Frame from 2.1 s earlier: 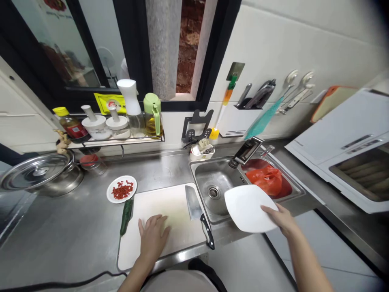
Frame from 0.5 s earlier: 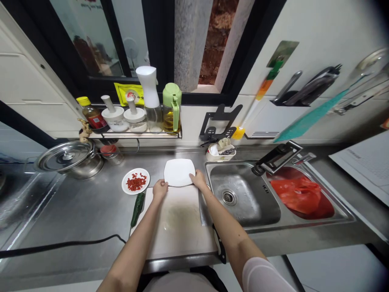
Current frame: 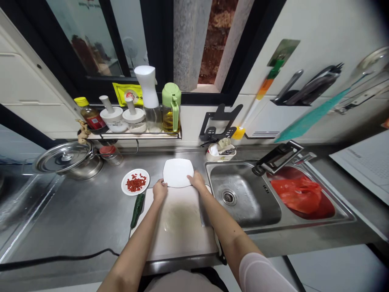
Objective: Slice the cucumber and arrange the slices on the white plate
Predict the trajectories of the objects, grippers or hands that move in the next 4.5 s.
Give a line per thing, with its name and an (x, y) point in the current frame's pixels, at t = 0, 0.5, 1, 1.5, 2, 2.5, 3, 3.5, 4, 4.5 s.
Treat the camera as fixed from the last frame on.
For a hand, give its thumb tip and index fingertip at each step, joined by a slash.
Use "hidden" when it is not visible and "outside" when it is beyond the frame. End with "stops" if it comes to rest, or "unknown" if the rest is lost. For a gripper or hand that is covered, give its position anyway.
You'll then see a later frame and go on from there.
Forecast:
green cucumber: (137, 209) (137, 209) (137, 209) (138, 204) (139, 203) (162, 219) (164, 220) (165, 220) stops
black-handled kitchen knife: (206, 221) (206, 221) (206, 221) (206, 221) (208, 220) (208, 219) (204, 216) (198, 215) (199, 214) (179, 218)
left hand: (165, 184)/(164, 180) (165, 183)/(164, 179) (166, 188)/(165, 183) (142, 203)/(134, 197) (142, 204)/(137, 197) (164, 224)/(165, 214) (166, 224)/(167, 215) (166, 224)/(170, 214) stops
right hand: (188, 176)/(193, 174) (188, 176)/(194, 173) (189, 179)/(195, 173) (208, 202)/(210, 199) (209, 215)/(212, 210) (209, 216)/(212, 210) (205, 214)/(205, 210) (201, 216)/(201, 211) (200, 217)/(200, 213) (185, 226)/(184, 219)

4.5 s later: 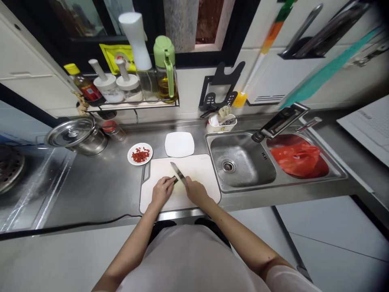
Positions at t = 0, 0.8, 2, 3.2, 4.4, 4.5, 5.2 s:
black-handled kitchen knife: (182, 177) (178, 178) (182, 182) (178, 179) (182, 185) (181, 183) (177, 178)
right hand: (188, 185)/(187, 181) (187, 188)/(183, 182) (192, 193)/(187, 187) (186, 187)/(182, 184) (191, 195)/(186, 189) (189, 192)/(185, 187) (184, 184)/(181, 181)

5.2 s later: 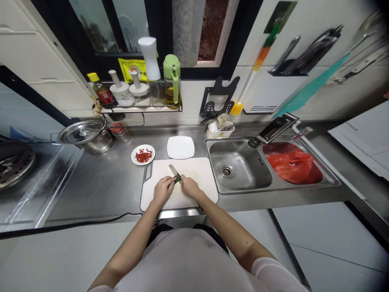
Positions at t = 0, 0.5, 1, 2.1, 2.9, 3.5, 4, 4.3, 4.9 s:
green cucumber: (174, 181) (171, 183) (167, 180) (167, 180) (167, 180) (167, 180) (167, 180) (170, 178) (174, 178)
black-handled kitchen knife: (177, 175) (187, 177) (191, 179) (194, 178) (195, 177) (195, 177) (195, 173) (194, 169) (182, 176)
thin cucumber slice: (178, 178) (180, 172) (177, 173) (157, 163) stops
left hand: (173, 182)/(177, 178) (164, 178)/(166, 174) (177, 175)/(175, 170) (156, 164)/(156, 164) (154, 163)/(155, 162) (157, 163)/(156, 162) (162, 171)/(163, 170) (168, 179)/(170, 178) (174, 181)/(176, 178)
right hand: (184, 183)/(181, 180) (193, 181)/(188, 175) (194, 181)/(187, 174) (202, 182)/(196, 175) (203, 181)/(197, 174) (202, 181)/(197, 175) (200, 178)/(198, 173) (198, 175)/(196, 174) (187, 183)/(187, 182)

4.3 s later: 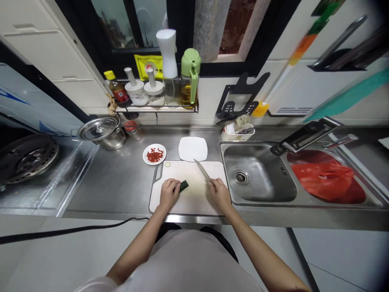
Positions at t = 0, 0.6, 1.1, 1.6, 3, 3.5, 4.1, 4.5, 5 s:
black-handled kitchen knife: (207, 176) (193, 182) (190, 183) (190, 184) (192, 190) (191, 187) (189, 186) stops
right hand: (210, 183)/(208, 181) (198, 191)/(198, 189) (196, 191)/(195, 189) (197, 194)/(195, 191) (202, 201)/(197, 197) (200, 197)/(195, 194) (198, 195)/(194, 193) (197, 194)/(193, 192) (195, 193)/(191, 190)

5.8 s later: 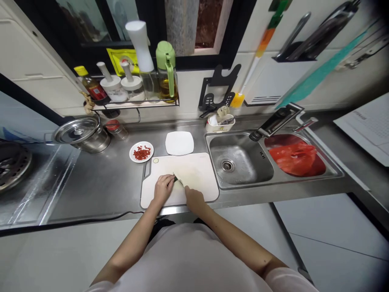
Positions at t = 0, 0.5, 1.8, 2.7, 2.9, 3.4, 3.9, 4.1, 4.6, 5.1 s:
green cucumber: (174, 179) (175, 179) (173, 179) (164, 185) (164, 185) (164, 185) (164, 185) (164, 185) (164, 185) (172, 179)
black-handled kitchen knife: (182, 184) (179, 180) (180, 174) (188, 177) (188, 177) (190, 178) (191, 175) (191, 175) (189, 171) (182, 172)
thin cucumber slice: hidden hidden (178, 172) (177, 175) (177, 175) (159, 165) (160, 160) stops
left hand: (173, 179)/(176, 177) (173, 179)/(175, 176) (172, 178)/(174, 176) (176, 175)/(174, 175) (176, 174)/(174, 174) (157, 165)/(157, 166) (157, 159)/(156, 158) (157, 160)/(157, 159) (155, 162)/(155, 160) (172, 179)/(174, 176)
right hand: (190, 193)/(187, 192) (187, 188)/(184, 187) (184, 180)/(184, 178) (192, 178)/(186, 173) (191, 178)/(186, 174) (198, 179)/(191, 173) (198, 177)/(193, 172) (199, 177)/(193, 172) (197, 176)/(192, 171) (187, 179)/(186, 179)

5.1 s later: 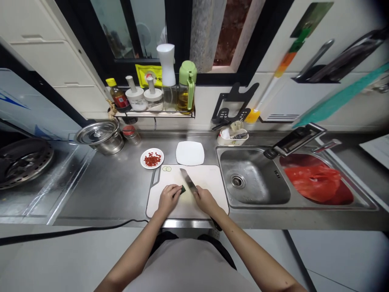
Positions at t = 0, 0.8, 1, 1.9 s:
black-handled kitchen knife: (191, 184) (186, 187) (186, 187) (192, 198)
right hand: (196, 192)/(194, 192) (194, 197)/(191, 195) (193, 198)/(191, 196) (200, 208)/(197, 206)

